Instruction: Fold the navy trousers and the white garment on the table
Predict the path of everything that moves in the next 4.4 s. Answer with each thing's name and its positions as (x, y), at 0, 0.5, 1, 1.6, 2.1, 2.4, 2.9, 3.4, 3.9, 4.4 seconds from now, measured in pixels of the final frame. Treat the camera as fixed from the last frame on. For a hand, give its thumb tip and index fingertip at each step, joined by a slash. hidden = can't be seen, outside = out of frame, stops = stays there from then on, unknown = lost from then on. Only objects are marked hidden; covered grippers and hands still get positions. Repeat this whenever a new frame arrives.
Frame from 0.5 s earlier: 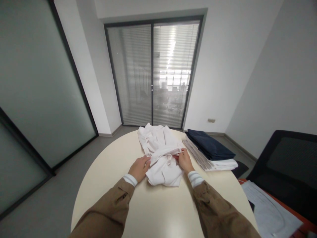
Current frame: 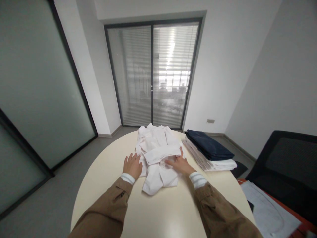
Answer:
white shirt: (158, 157) (156, 159) (155, 157) (154, 151) (154, 151) (154, 150) (155, 152) (156, 161) (155, 165) (156, 167)
left hand: (140, 163)/(141, 157) (132, 166)/(131, 156) (150, 166)/(154, 159) (153, 163)/(153, 166) (152, 162)/(150, 160) (161, 175)/(158, 159) (147, 162)/(151, 159) (153, 193)/(156, 196) (153, 217)/(154, 213) unknown
right hand: (167, 161)/(173, 148) (181, 174)/(181, 152) (176, 171)/(181, 154) (186, 151)/(182, 148) (167, 167)/(160, 162) (171, 156)/(171, 160) (173, 157)/(171, 158) (174, 185)/(170, 182) (166, 173)/(162, 166) (168, 160)/(167, 159)

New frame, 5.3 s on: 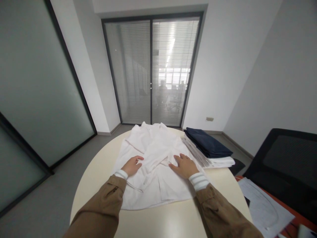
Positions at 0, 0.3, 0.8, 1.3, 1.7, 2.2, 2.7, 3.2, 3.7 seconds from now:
white shirt: (154, 165) (156, 169) (157, 173) (156, 177) (155, 176) (155, 175) (156, 178) (154, 178) (151, 174)
left hand: (143, 164)/(144, 161) (139, 174)/(141, 169) (133, 155)/(130, 150) (127, 154)/(124, 145) (121, 148)/(121, 150) (119, 149)/(118, 150) (138, 149)/(136, 145) (140, 152)/(139, 149) unknown
right hand: (171, 164)/(175, 158) (176, 162)/(180, 162) (184, 159)/(183, 159) (184, 175)/(187, 174) (178, 169)/(182, 171) (179, 166)/(182, 167) (178, 182)/(181, 178) (176, 160)/(182, 164) (174, 143)/(175, 144)

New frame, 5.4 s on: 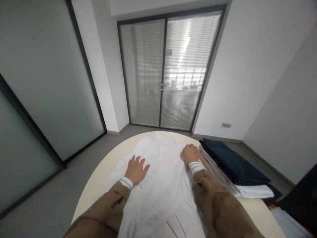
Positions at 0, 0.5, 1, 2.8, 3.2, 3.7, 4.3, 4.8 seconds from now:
white shirt: (158, 185) (159, 190) (159, 196) (157, 193) (159, 189) (159, 186) (159, 190) (159, 197)
left hand: (148, 165)/(145, 160) (154, 180)/(151, 181) (148, 189)/(145, 181) (127, 158)/(125, 156) (140, 148)/(141, 145) (139, 147)/(136, 142) (148, 157)/(148, 149) (160, 182)/(163, 169)
right hand: (187, 149)/(188, 148) (191, 160)/(193, 161) (196, 162)/(196, 158) (183, 169)/(182, 160) (183, 169)/(182, 160) (183, 165)/(183, 160) (183, 167)/(185, 159) (186, 165)/(189, 162)

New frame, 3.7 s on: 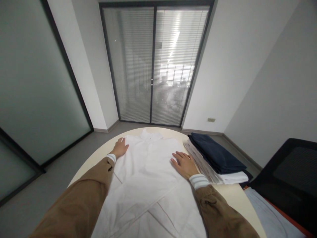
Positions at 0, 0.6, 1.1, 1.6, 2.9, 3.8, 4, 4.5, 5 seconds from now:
white shirt: (149, 182) (148, 187) (149, 194) (149, 199) (151, 198) (151, 195) (151, 195) (151, 198) (157, 195)
left hand: (127, 144)/(125, 139) (137, 154)/(137, 147) (150, 179)/(152, 166) (149, 178)/(148, 162) (156, 193)/(153, 172) (116, 163)/(115, 157) (112, 161)/(113, 157) (115, 158)/(118, 152) (129, 153)/(133, 148)
right hand: (172, 160)/(173, 155) (172, 162)/(174, 154) (175, 160)/(178, 156) (180, 196)/(190, 200) (176, 180)/(170, 166) (147, 192)/(150, 174) (150, 193)/(151, 174) outside/(125, 204) unknown

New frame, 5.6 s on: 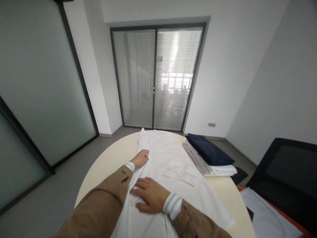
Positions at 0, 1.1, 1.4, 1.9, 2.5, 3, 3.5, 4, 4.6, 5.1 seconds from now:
left hand: (148, 159)/(150, 152) (142, 169)/(143, 166) (141, 167)/(142, 164) (141, 167)/(142, 165) (140, 169)/(142, 166) (144, 174)/(148, 172) (151, 167)/(152, 169) (154, 177)/(155, 178) (156, 182)/(155, 165) (156, 186)/(154, 166)
right hand: (136, 209)/(130, 194) (139, 195)/(134, 190) (139, 199)/(130, 185) (130, 220)/(124, 215) (157, 236)/(152, 234) (146, 197)/(151, 199) (155, 196)/(157, 205) (160, 200)/(164, 207) (160, 205)/(162, 204) (184, 170)/(186, 169)

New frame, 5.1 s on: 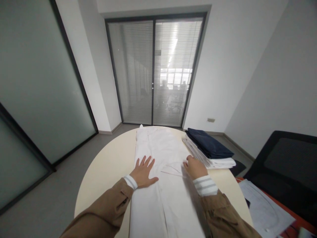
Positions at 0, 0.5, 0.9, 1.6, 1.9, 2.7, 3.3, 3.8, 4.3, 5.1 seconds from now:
white shirt: (163, 180) (163, 181) (163, 180) (157, 180) stops
left hand: (158, 180)/(155, 161) (156, 179)/(161, 166) stops
right hand: (184, 164)/(186, 163) (190, 163)/(193, 161) (191, 163)/(194, 163) (178, 161)/(172, 154) (169, 166)/(161, 159) (170, 186)/(167, 178) (159, 215)/(154, 203) (159, 233)/(154, 218) outside/(152, 232) outside/(152, 237)

